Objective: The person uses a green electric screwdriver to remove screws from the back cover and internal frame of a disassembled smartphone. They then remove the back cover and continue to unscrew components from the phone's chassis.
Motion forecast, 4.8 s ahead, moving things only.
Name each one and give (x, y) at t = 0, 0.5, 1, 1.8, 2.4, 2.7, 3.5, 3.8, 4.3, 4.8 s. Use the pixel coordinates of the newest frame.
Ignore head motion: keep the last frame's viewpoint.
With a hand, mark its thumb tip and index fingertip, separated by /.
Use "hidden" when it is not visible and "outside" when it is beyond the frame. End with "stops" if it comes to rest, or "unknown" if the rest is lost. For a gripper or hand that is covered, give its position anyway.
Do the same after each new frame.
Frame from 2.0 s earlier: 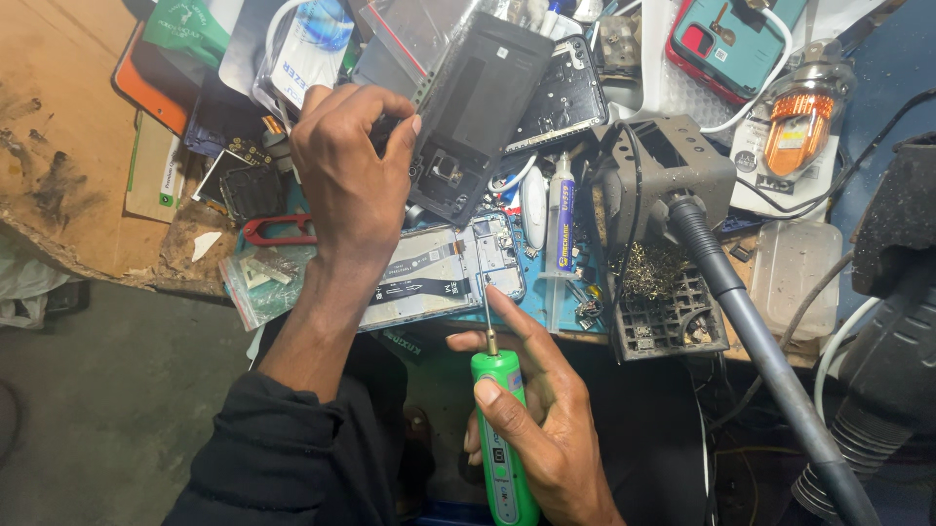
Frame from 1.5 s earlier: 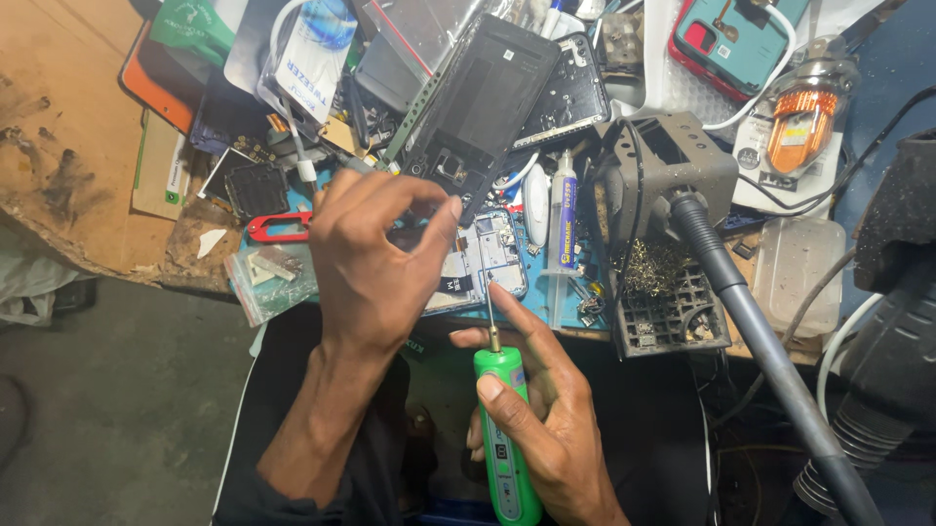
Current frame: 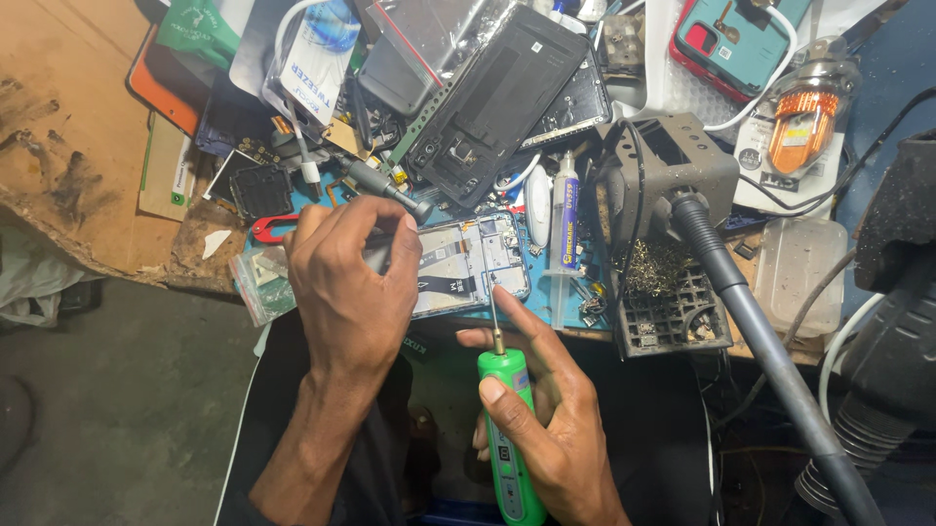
green electric screwdriver: (509, 427) (504, 430) (500, 432) (517, 435) (512, 436) (526, 435) (518, 457) stops
open smartphone chassis: (436, 269) (449, 285) (449, 285) (440, 262) (424, 260) (386, 190) (365, 195) stops
left hand: (413, 222)/(401, 221) (439, 243)/(426, 235) (458, 253)/(428, 246) (423, 219)/(419, 230) (364, 199)/(480, 198) (317, 140)/(424, 121) (291, 162)/(405, 124) (284, 164)/(402, 127) stops
right hand: (485, 383)/(501, 293) (480, 394)/(496, 304) (475, 403)/(491, 305) (508, 416)/(525, 301) (507, 415)/(516, 301) (515, 407)/(534, 306) (502, 429)/(503, 349) (490, 434)/(500, 359) (495, 430)/(491, 350) (501, 432)/(482, 368)

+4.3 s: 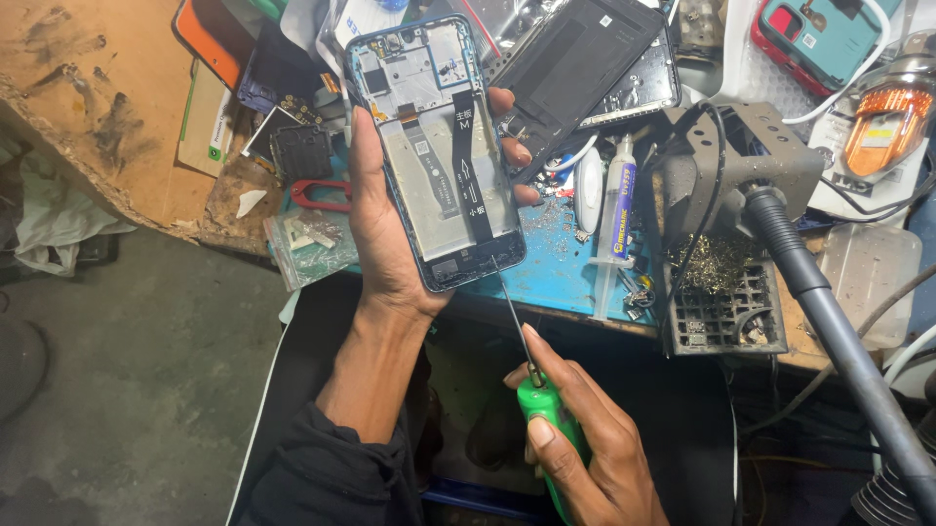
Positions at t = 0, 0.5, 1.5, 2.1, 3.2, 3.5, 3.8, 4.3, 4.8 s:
right hand: (537, 413)/(531, 332) (542, 415)/(522, 349) (536, 428)/(507, 365) (523, 433)/(491, 381) (529, 433)/(496, 383) (527, 435)/(493, 384) (525, 433)/(490, 384) (524, 438)/(488, 385) (529, 441)/(492, 383)

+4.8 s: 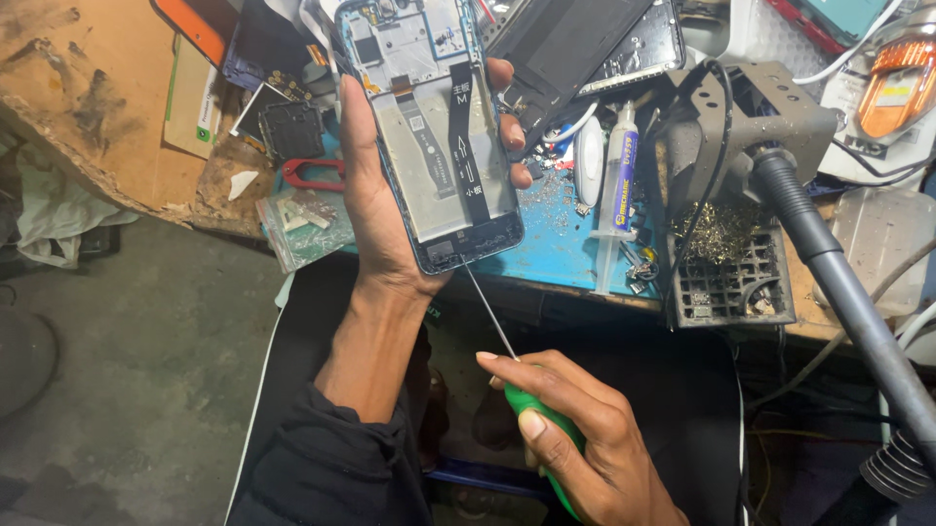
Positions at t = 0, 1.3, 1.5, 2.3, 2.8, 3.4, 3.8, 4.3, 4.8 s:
green electric screwdriver: (544, 418) (539, 417) (539, 417) (532, 417) (538, 417) (535, 416) (532, 416) (527, 415) (525, 412)
right hand: (529, 418)/(490, 360) (522, 414)/(485, 360) (523, 416)/(487, 361) (516, 419)/(481, 365) (520, 416)/(486, 362) (520, 416)/(483, 362) (516, 421)/(481, 364) stops

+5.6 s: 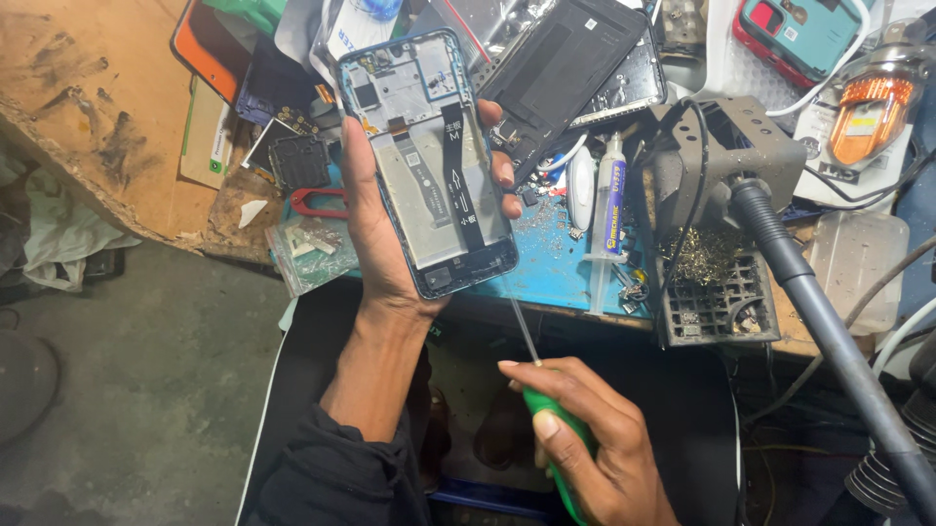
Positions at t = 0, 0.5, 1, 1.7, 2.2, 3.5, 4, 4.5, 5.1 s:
right hand: (543, 416)/(510, 372) (537, 417)/(506, 375) (535, 428)/(500, 383) (550, 418)/(516, 370) (551, 416)/(519, 370) (541, 431)/(506, 382) (534, 441)/(497, 392) stops

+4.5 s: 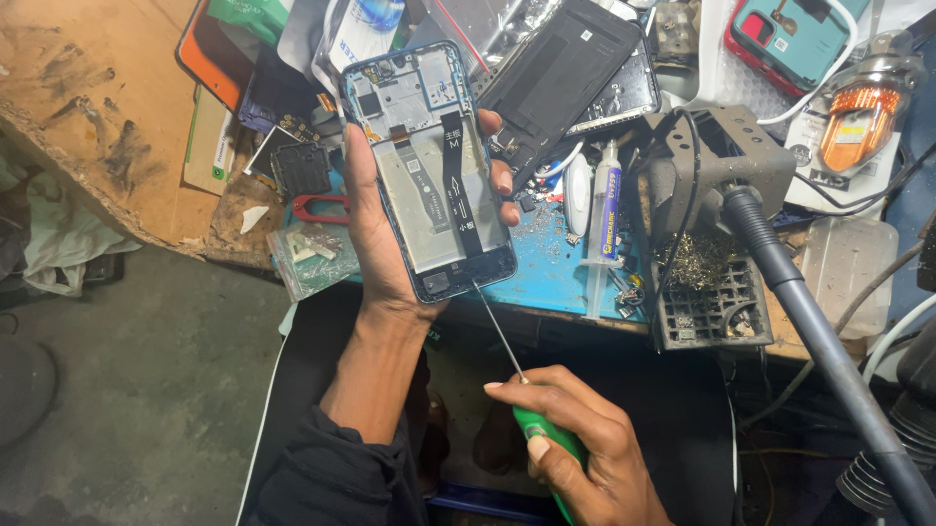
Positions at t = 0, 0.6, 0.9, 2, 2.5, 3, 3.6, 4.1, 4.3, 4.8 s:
green electric screwdriver: (548, 441) (548, 442) (548, 442) (565, 441) (527, 386) (535, 386) (522, 372) (516, 391) (492, 440) (589, 392)
open smartphone chassis: (429, 172) (429, 172) (430, 172) (470, 189) (477, 204) (495, 209) (491, 207) (487, 203) (440, 164) (486, 228)
left hand: (341, 136)/(457, 104) (339, 134)/(458, 104) (341, 134)/(459, 106) (426, 144)/(471, 110) (450, 168)/(476, 162) (511, 200)/(515, 204) (507, 189)/(507, 196) (505, 172)/(504, 191) (443, 134)/(456, 151) (474, 186)/(482, 217)
right hand: (534, 440)/(499, 394) (535, 445)/(496, 398) (534, 447)/(495, 397) (567, 410)/(520, 365) (519, 342)/(477, 296) (528, 354)/(487, 324) (495, 348)/(486, 315) (490, 367)/(491, 326) (460, 427)/(445, 380) (588, 357)/(575, 315)

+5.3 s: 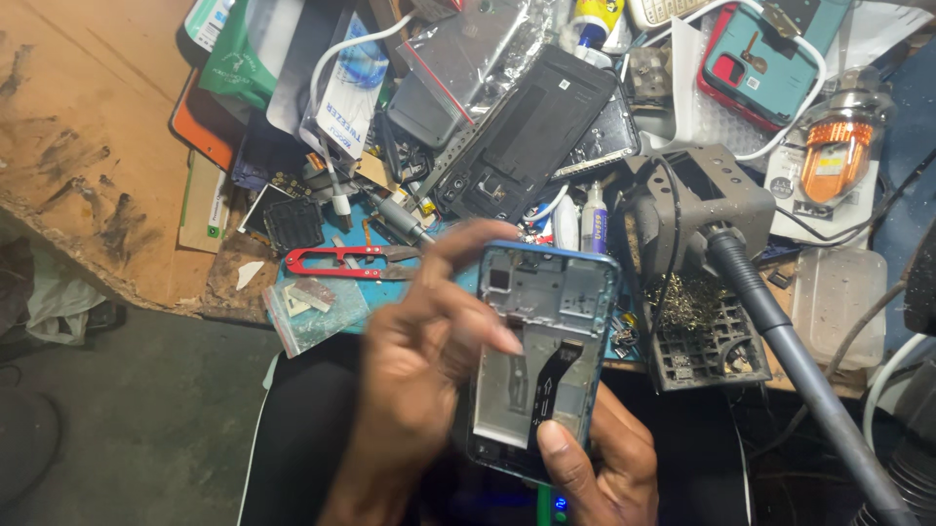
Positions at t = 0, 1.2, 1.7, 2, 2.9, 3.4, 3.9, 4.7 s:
green electric screwdriver: (553, 501) (565, 452) (544, 453) (539, 460) (559, 450) (551, 450) (553, 451) (539, 464)
open smartphone chassis: (538, 362) (469, 237) (468, 231) stops
left hand: (476, 315)/(482, 347) (380, 228)/(389, 192) (398, 235)/(375, 182) (397, 232)/(379, 195) stops
right hand: (544, 424)/(526, 377) (584, 418)/(543, 371) (543, 424)/(510, 368) (531, 438)/(499, 376) (544, 426)/(516, 382) (537, 428)/(510, 389) (540, 428)/(511, 391) (522, 440)/(493, 405)

